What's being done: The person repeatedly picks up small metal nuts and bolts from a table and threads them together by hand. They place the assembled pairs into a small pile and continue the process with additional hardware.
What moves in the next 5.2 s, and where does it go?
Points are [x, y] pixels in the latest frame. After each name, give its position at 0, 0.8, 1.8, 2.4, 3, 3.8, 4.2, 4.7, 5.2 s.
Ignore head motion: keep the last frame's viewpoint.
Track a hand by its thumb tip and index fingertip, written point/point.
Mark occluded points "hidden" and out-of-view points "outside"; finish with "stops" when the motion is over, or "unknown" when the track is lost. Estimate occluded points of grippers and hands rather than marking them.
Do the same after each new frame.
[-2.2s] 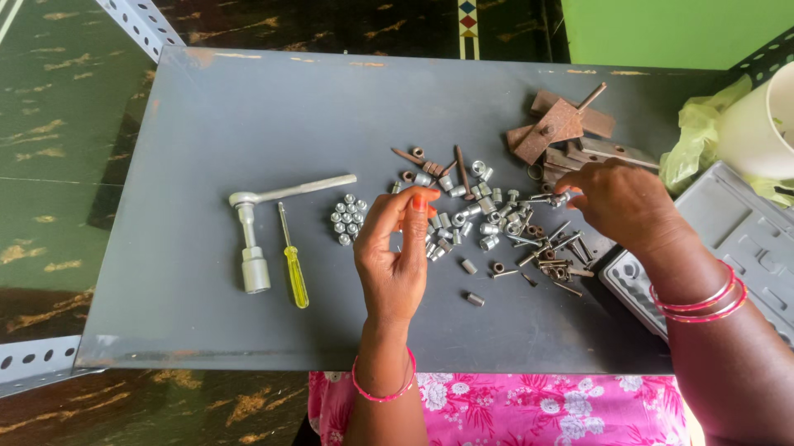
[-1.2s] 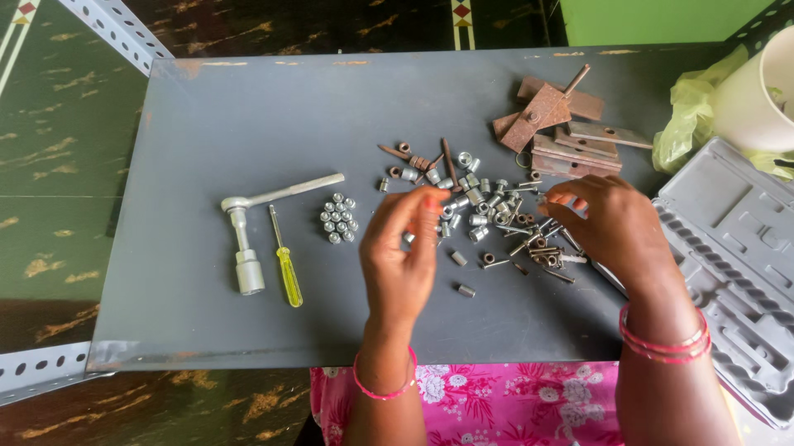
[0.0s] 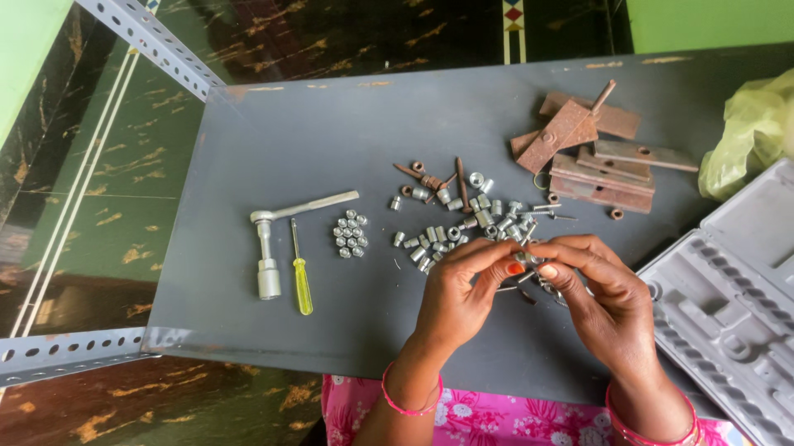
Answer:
small silver threaded fitting: [526, 259] [512, 261] [521, 268] [522, 270] [528, 270] stops
left hand: [514, 260]/[518, 242] [498, 262]/[501, 246] [511, 270]/[511, 252] [512, 272]/[515, 253] [507, 272]/[513, 251] [512, 269]/[517, 252] [507, 271]/[515, 251] [513, 280]/[521, 258] [514, 275]/[519, 260]
right hand: [544, 271]/[536, 248] [574, 295]/[540, 267] [574, 284]/[548, 276] [532, 279]/[531, 261] [527, 282]/[540, 264] stops

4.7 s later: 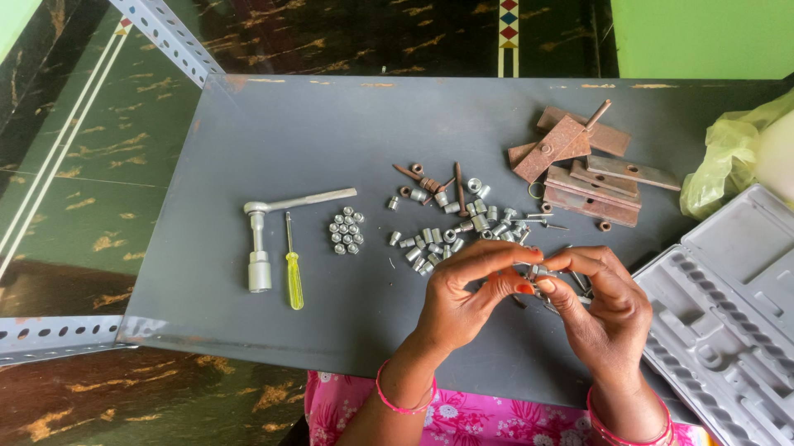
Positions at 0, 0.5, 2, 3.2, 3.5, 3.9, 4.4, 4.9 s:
small silver threaded fitting: [537, 273] [537, 272] [534, 273] [535, 279] [525, 262] [473, 266] [376, 217] [378, 217]
left hand: [522, 277]/[530, 256] [520, 273]/[526, 259] [516, 275]/[530, 254] [525, 281]/[528, 259] [424, 255]/[431, 231] [184, 302]/[242, 287] [177, 296]/[222, 273] [176, 297]/[224, 274]
right hand: [538, 281]/[551, 261] [533, 283]/[547, 263] [543, 278]/[537, 261] [546, 278]/[528, 265] [531, 275]/[529, 256] [477, 281]/[477, 257] [378, 230]/[373, 214] [380, 224]/[385, 210]

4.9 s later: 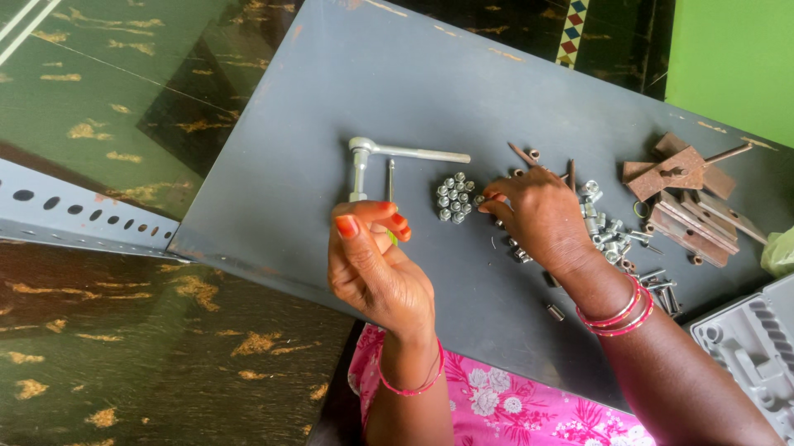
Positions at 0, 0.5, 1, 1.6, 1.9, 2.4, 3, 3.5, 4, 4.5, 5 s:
left hand: [343, 224]/[385, 214] [346, 227]/[391, 219] [354, 227]/[399, 219] [358, 225]/[401, 217] [366, 218]/[408, 214] [617, 241]/[615, 232] [602, 265]/[639, 236] [599, 252]/[617, 223] [607, 255]/[628, 226] [613, 236]/[618, 226] [604, 235]/[616, 227]
right hand: [483, 209]/[492, 196] [482, 206]/[492, 198] [494, 198]/[490, 189] [497, 197]/[485, 188] [520, 205]/[509, 190] [657, 271]/[649, 249] [651, 303]/[633, 271] [641, 302]/[626, 273] [685, 275]/[686, 253] [698, 277]/[703, 259] [686, 276]/[693, 258]

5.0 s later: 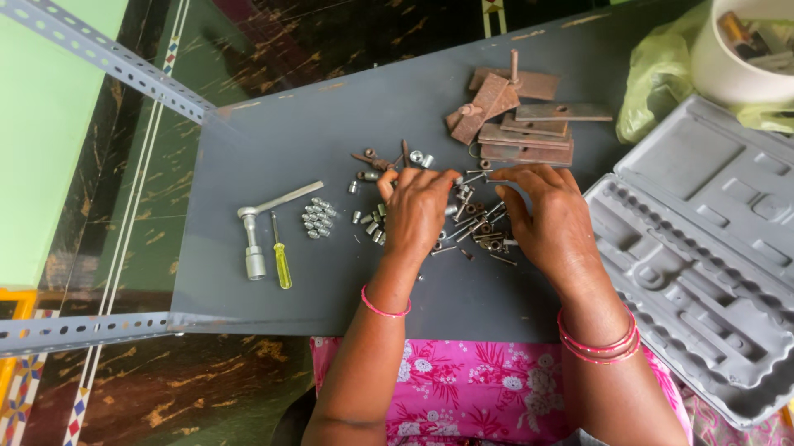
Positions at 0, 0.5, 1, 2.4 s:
small silver hex fitting: hidden hidden [446, 205] [445, 225]
left hand: [446, 182]/[453, 169] [457, 183]/[452, 168] [449, 188]/[448, 178] [425, 229]/[433, 204]
right hand: [501, 192]/[496, 173] [486, 195]/[484, 180] [487, 200]/[483, 182] [431, 237]/[439, 215]

